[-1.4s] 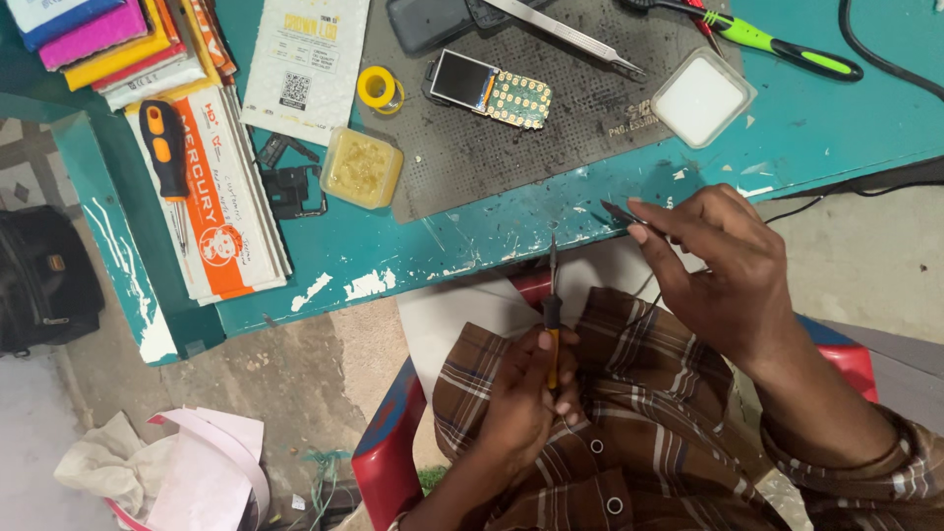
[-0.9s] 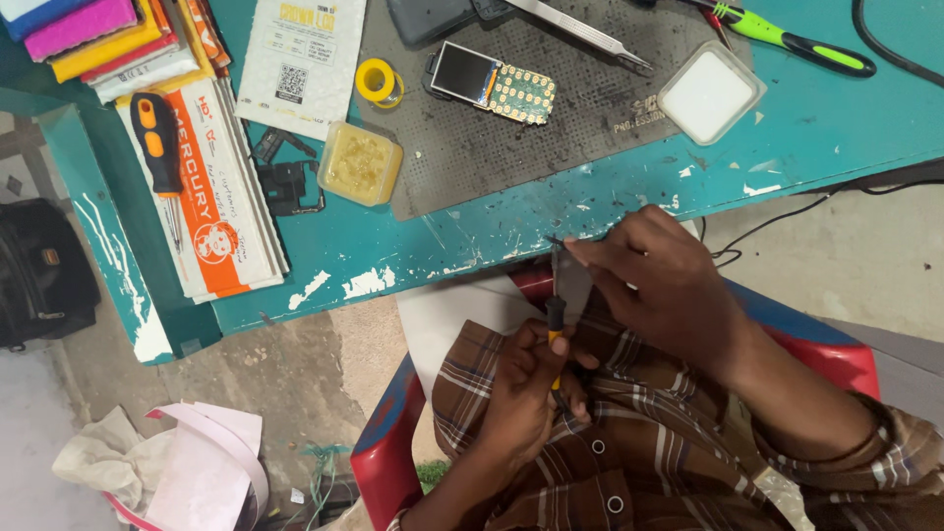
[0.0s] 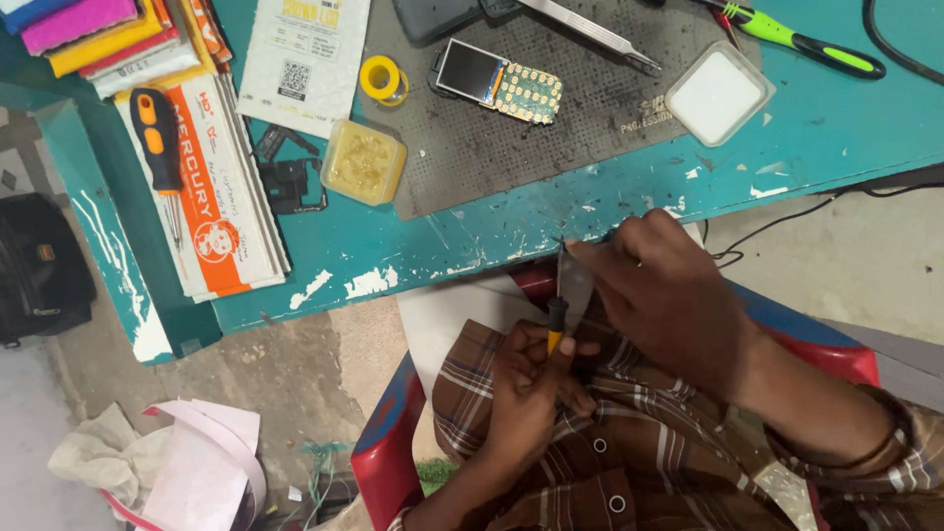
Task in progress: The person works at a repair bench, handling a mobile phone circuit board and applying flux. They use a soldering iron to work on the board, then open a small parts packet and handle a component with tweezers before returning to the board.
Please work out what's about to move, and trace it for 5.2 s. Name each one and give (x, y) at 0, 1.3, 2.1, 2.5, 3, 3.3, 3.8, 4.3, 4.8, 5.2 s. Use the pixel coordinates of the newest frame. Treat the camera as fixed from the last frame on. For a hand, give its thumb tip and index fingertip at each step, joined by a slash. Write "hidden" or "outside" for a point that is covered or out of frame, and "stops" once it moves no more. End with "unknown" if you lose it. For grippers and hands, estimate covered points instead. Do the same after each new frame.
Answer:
small metal scraper blade: (575, 245) (577, 236) (576, 245) (585, 227) (573, 243) (568, 239) (579, 230) (573, 220) (566, 243) (579, 214)
left hand: (566, 339)/(559, 338) (569, 336)/(562, 337) (553, 341)/(566, 342) (554, 344)/(558, 344) (567, 343)/(563, 345) (549, 339)/(580, 336) (557, 340)/(578, 333) (559, 344)/(574, 339) (549, 339)/(572, 339) (541, 339)/(569, 346)
right hand: (601, 277)/(575, 241) (596, 262)/(574, 230) (599, 270)/(577, 236) (605, 257)/(582, 228) (597, 270)/(569, 242) (602, 263)/(571, 233) (592, 255)/(572, 227) (591, 248)/(572, 223) (589, 263)/(565, 238) (598, 248)/(578, 218)

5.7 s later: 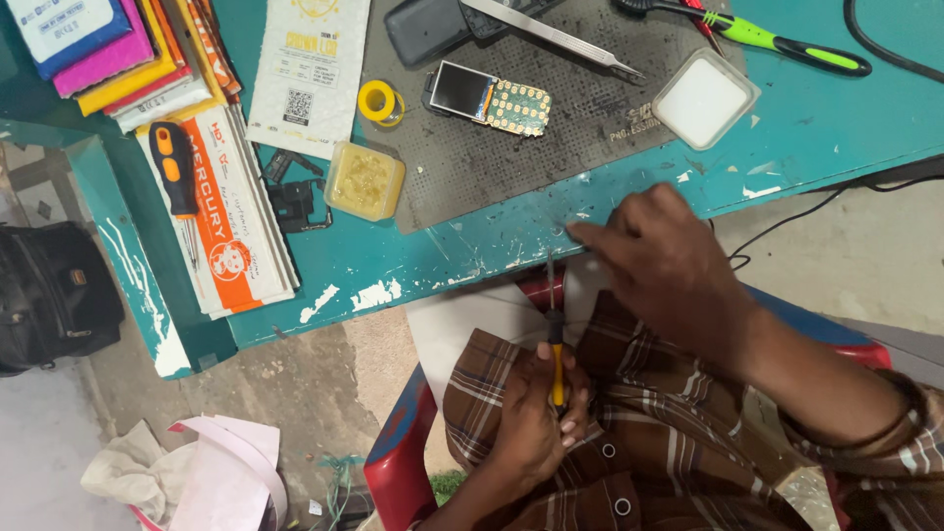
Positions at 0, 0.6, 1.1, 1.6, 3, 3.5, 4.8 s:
small metal scraper blade: (577, 230) (575, 227) (572, 227) (558, 251) (567, 240) (570, 241) (572, 258)
left hand: (538, 345)/(569, 365) (531, 341)/(559, 370) (540, 347)/(576, 350) (545, 346)/(573, 349) (557, 348)/(569, 357) (566, 353)/(566, 354) (554, 350)/(576, 349)
right hand: (592, 266)/(576, 231) (597, 257)/(577, 229) (594, 252)/(569, 230) (580, 273)/(559, 244) (590, 270)/(563, 238) (592, 267)/(571, 237) (589, 278)/(569, 253)

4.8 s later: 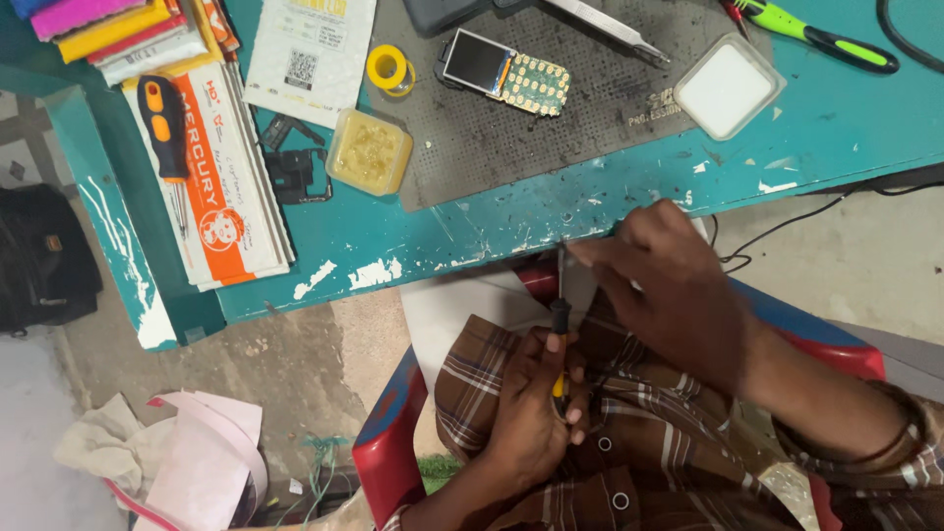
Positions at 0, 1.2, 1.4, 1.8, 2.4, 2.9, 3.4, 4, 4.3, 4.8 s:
yellow-handled soldering iron: (561, 322) (562, 315) (560, 315) (547, 312) (535, 315) (583, 265) (654, 245) (798, 160) (814, 168) (744, 177)
small metal scraper blade: (578, 246) (584, 220) (575, 238) (661, 140) outside outside stops
left hand: (551, 339)/(572, 339) (551, 332)/(575, 329) (549, 333)/(574, 331) (534, 330)/(560, 327) (542, 330)/(563, 321) (590, 286)/(631, 262) (674, 275)/(702, 260) (513, 136)/(498, 125) (506, 126)/(496, 114) (516, 131)/(511, 121)
right hand: (593, 268)/(575, 241) (605, 248)/(585, 218) (594, 259)/(575, 233) (660, 161)/(655, 141) (908, 24)/(909, 12) (622, 473)/(619, 438) (754, 297)/(722, 258) (855, 196)/(825, 161) (870, 200)/(851, 176) (778, 195)/(756, 164)

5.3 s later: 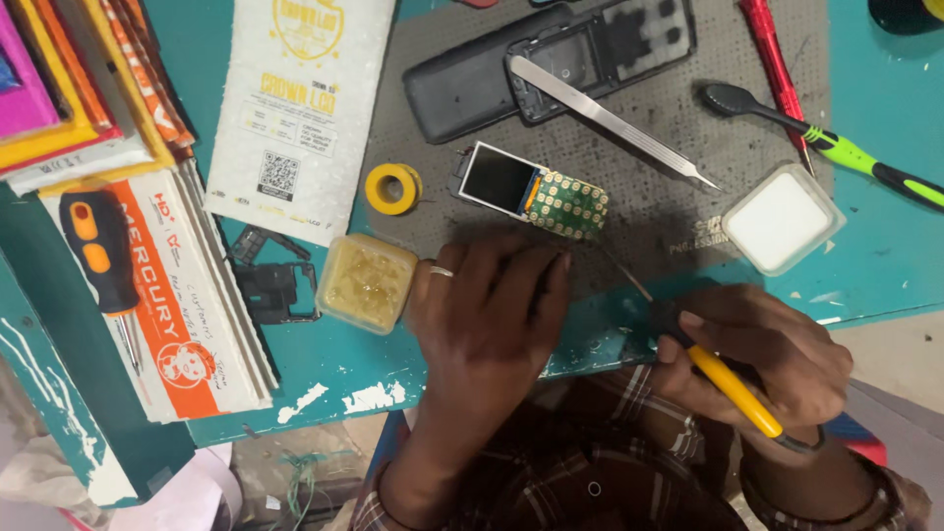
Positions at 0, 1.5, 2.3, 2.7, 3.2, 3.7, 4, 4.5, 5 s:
yellow-handled soldering iron: (681, 336) (638, 302) (635, 304) (634, 298) stops
left hand: (564, 264)/(553, 255) (543, 245)/(537, 230) stops
right hand: (668, 327)/(708, 321) (627, 298)/(655, 302) (623, 302)/(651, 303) (625, 298)/(653, 299) (623, 301)/(651, 301) (627, 297)/(655, 301) stops

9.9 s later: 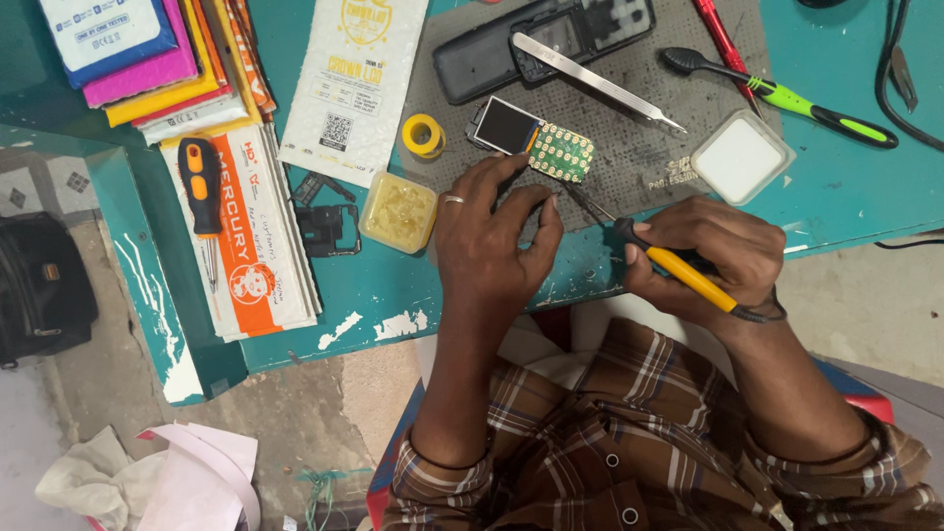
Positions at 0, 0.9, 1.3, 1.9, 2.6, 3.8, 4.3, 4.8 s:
yellow-handled soldering iron: (634, 239) (638, 239) (637, 240) (635, 238) (640, 238) (714, 215) (851, 214) (908, 250)
left hand: (550, 204)/(542, 193) (551, 203)/(543, 192) (553, 204)/(544, 192) (551, 204)/(544, 192) (551, 204)/(545, 192) (550, 200)/(545, 187) (544, 193)/(541, 181) (710, 168)/(707, 150)
right hand: (626, 240)/(649, 234) (630, 241)/(653, 232) (630, 242)/(650, 234) (625, 242)/(648, 233) (632, 241)/(653, 232) (705, 211)/(726, 207) (860, 225)/(875, 218) (921, 259)/(928, 258)

